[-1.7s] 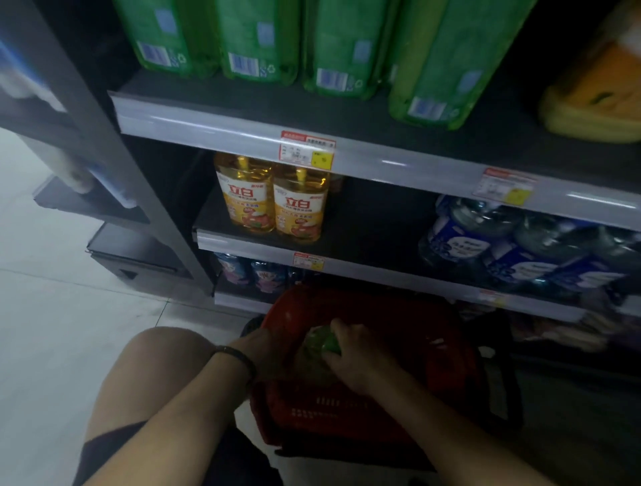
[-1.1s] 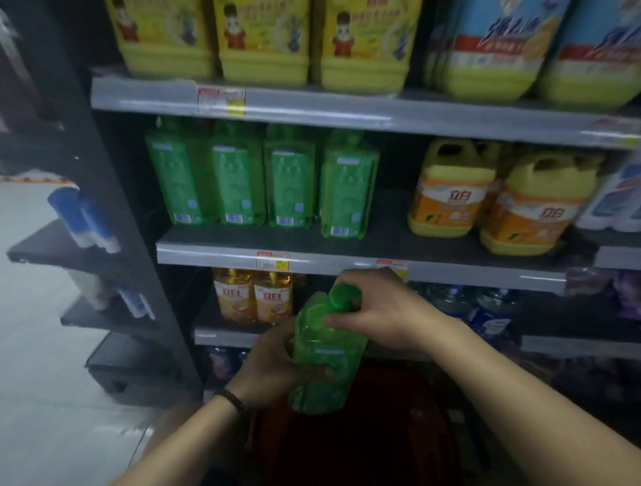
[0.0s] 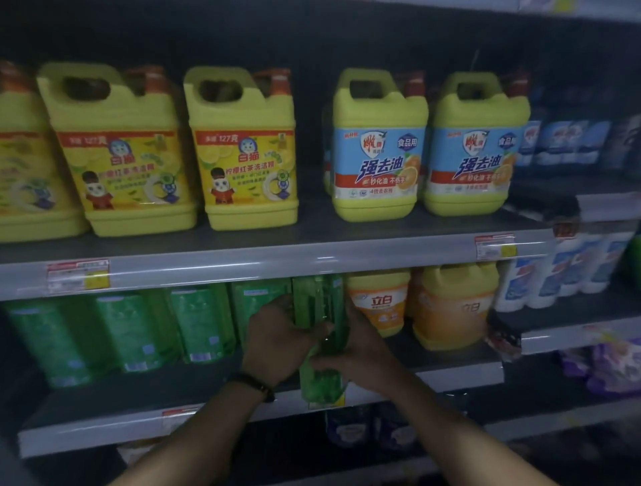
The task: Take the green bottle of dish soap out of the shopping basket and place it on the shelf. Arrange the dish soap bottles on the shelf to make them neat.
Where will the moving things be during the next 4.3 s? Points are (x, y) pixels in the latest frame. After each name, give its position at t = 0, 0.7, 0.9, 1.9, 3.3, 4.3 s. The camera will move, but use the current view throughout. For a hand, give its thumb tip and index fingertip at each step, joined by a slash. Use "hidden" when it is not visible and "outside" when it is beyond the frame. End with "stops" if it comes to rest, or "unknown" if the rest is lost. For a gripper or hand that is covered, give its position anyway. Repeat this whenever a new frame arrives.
green dish soap bottle: (320, 336) (312, 319) stops
left hand: (332, 324)/(316, 309) (298, 339)/(300, 329) (298, 343)/(304, 343) (365, 191)/(351, 159) (380, 186)/(362, 150) (377, 193)/(348, 151)
right hand: (315, 365)/(325, 298) (310, 342)/(329, 292) (311, 341)/(321, 321) (416, 168)/(433, 166) (399, 182)/(418, 156) (394, 201)/(404, 154)

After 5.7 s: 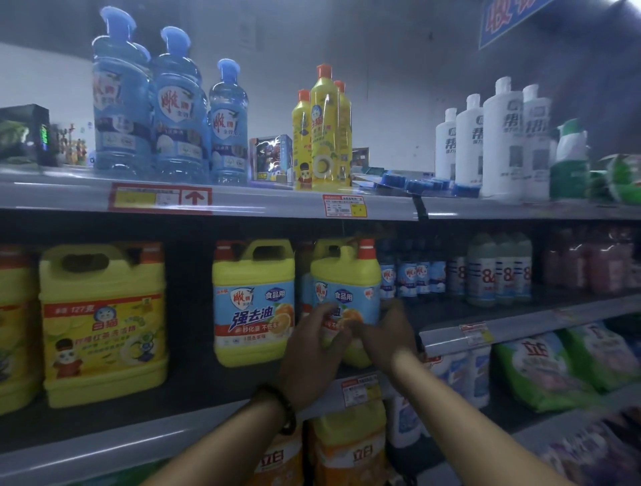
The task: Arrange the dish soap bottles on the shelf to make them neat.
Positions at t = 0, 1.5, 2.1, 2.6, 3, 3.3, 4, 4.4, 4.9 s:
yellow jug with cartoon label: (104, 325) (104, 325) (104, 325) (104, 325) (104, 325) (102, 321) (87, 337) (96, 330) (110, 319)
left hand: (351, 324)/(339, 302) (257, 335)/(220, 293) (264, 337)/(233, 293) (120, 382)/(122, 364) (45, 382)/(47, 342) (58, 382)/(52, 331) (74, 405)/(69, 333) (74, 393)/(58, 338) (59, 380)/(44, 325)
right hand: (344, 318)/(369, 308) (324, 319)/(379, 294) (325, 321)/(374, 293) (237, 333)/(241, 323) (149, 334)/(162, 320) (113, 346)/(166, 311) (127, 360)/(119, 337) (138, 348)/(167, 303) (129, 357)/(175, 303)

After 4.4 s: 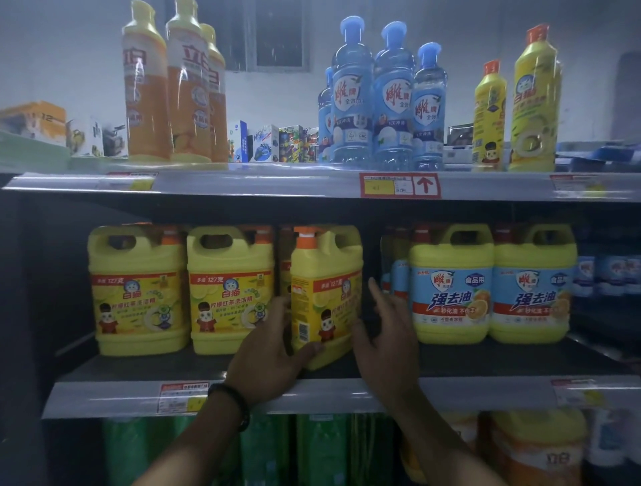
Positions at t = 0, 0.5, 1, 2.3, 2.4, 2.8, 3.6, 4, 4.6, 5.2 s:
yellow jug with cartoon label: (231, 290) (231, 290) (231, 290) (239, 288) (240, 289) (238, 299) (249, 287) (243, 286) stops
left hand: (322, 344)/(303, 299) (300, 331)/(290, 287) (310, 327)/(304, 304) (216, 311)/(210, 276) (208, 309)/(210, 278) (192, 318)/(214, 309) (219, 331)/(214, 290) (218, 333)/(217, 291) (131, 316)/(99, 291) (121, 306)/(87, 278)
right hand: (358, 315)/(377, 278) (344, 322)/(375, 279) (342, 315)/(364, 310) (227, 323)/(273, 280) (217, 323)/(276, 282) (196, 340)/(250, 281) (264, 321)/(276, 285) (254, 320)/(275, 280) (177, 329)/(187, 302) (154, 328)/(173, 288)

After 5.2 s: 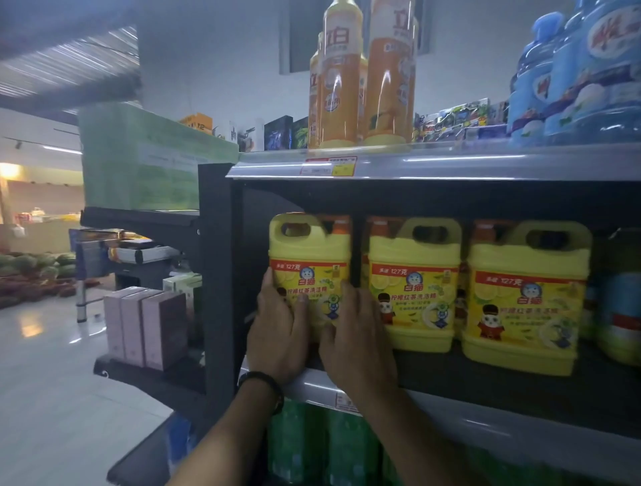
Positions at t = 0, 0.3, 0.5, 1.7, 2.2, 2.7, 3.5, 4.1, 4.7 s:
yellow jug with cartoon label: (524, 298) (524, 298) (524, 298) (524, 298) (524, 298) (524, 298) (524, 298) (518, 296) (483, 291)
yellow jug with cartoon label: (413, 285) (413, 285) (413, 285) (413, 285) (413, 285) (412, 284) (395, 283) stops
left hand: (304, 293)/(273, 262) (297, 294)/(279, 280) (276, 293)/(284, 282) (326, 318)/(320, 291) (323, 320)/(310, 301) (331, 312)/(315, 277) (362, 316)/(317, 283) (378, 305)/(320, 261) (375, 309)/(321, 266)
right hand: (327, 318)/(343, 280) (320, 324)/(345, 277) (298, 331)/(347, 273) (329, 309)/(335, 291) (365, 309)/(372, 290) (407, 307)/(462, 260) (388, 316)/(441, 269) (512, 325)/(585, 296) (507, 331)/(556, 289)

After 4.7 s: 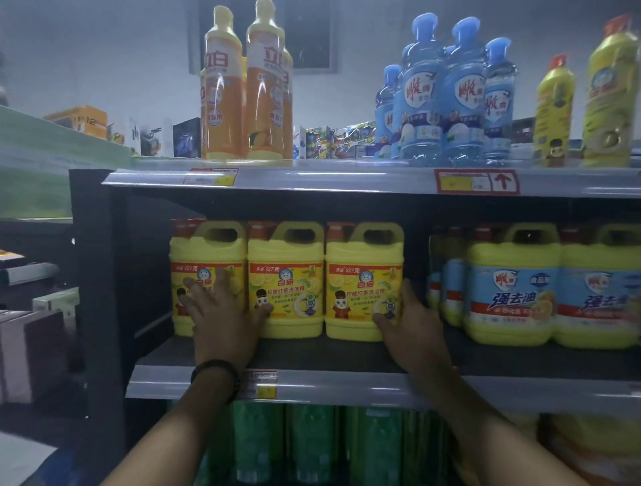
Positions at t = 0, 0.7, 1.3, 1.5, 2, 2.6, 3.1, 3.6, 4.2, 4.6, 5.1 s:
yellow jug with orange label: hidden (612, 461) (612, 461) (611, 456) (607, 464) (596, 460) (583, 449) (574, 439) (556, 423) (569, 427) (569, 427)
left hand: (269, 305)/(217, 269) outside outside outside/(594, 469) outside/(605, 460) outside/(603, 476) outside/(607, 461) outside/(578, 461) outside/(575, 458) outside/(514, 466) (497, 453)/(468, 422)
right hand: (374, 311)/(407, 275) outside outside outside outside outside outside outside outside outside/(555, 478) outside/(529, 458)

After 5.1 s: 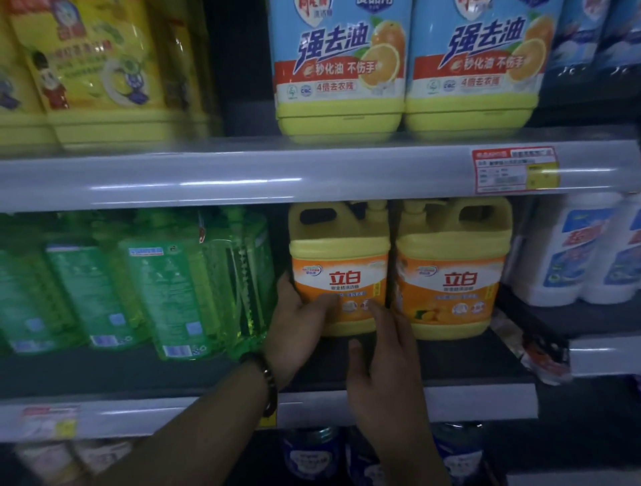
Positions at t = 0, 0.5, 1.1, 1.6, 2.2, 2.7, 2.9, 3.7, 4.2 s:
yellow jug with orange label: (340, 268) (331, 274) (337, 276) (339, 273) (339, 270) (348, 269) (350, 271) (338, 293) (338, 293)
left hand: (333, 295)/(309, 266) (319, 302)/(318, 285) (313, 315)/(320, 294) (324, 267)/(315, 263) (344, 307)/(327, 276) (347, 302)/(335, 276) (318, 327)/(319, 296) outside outside
right hand: (352, 338)/(369, 296) (318, 345)/(356, 285) (317, 332)/(364, 289) (353, 335)/(380, 298) (373, 350)/(385, 301) (361, 349)/(382, 302) (359, 360)/(376, 320) outside/(23, 371) outside

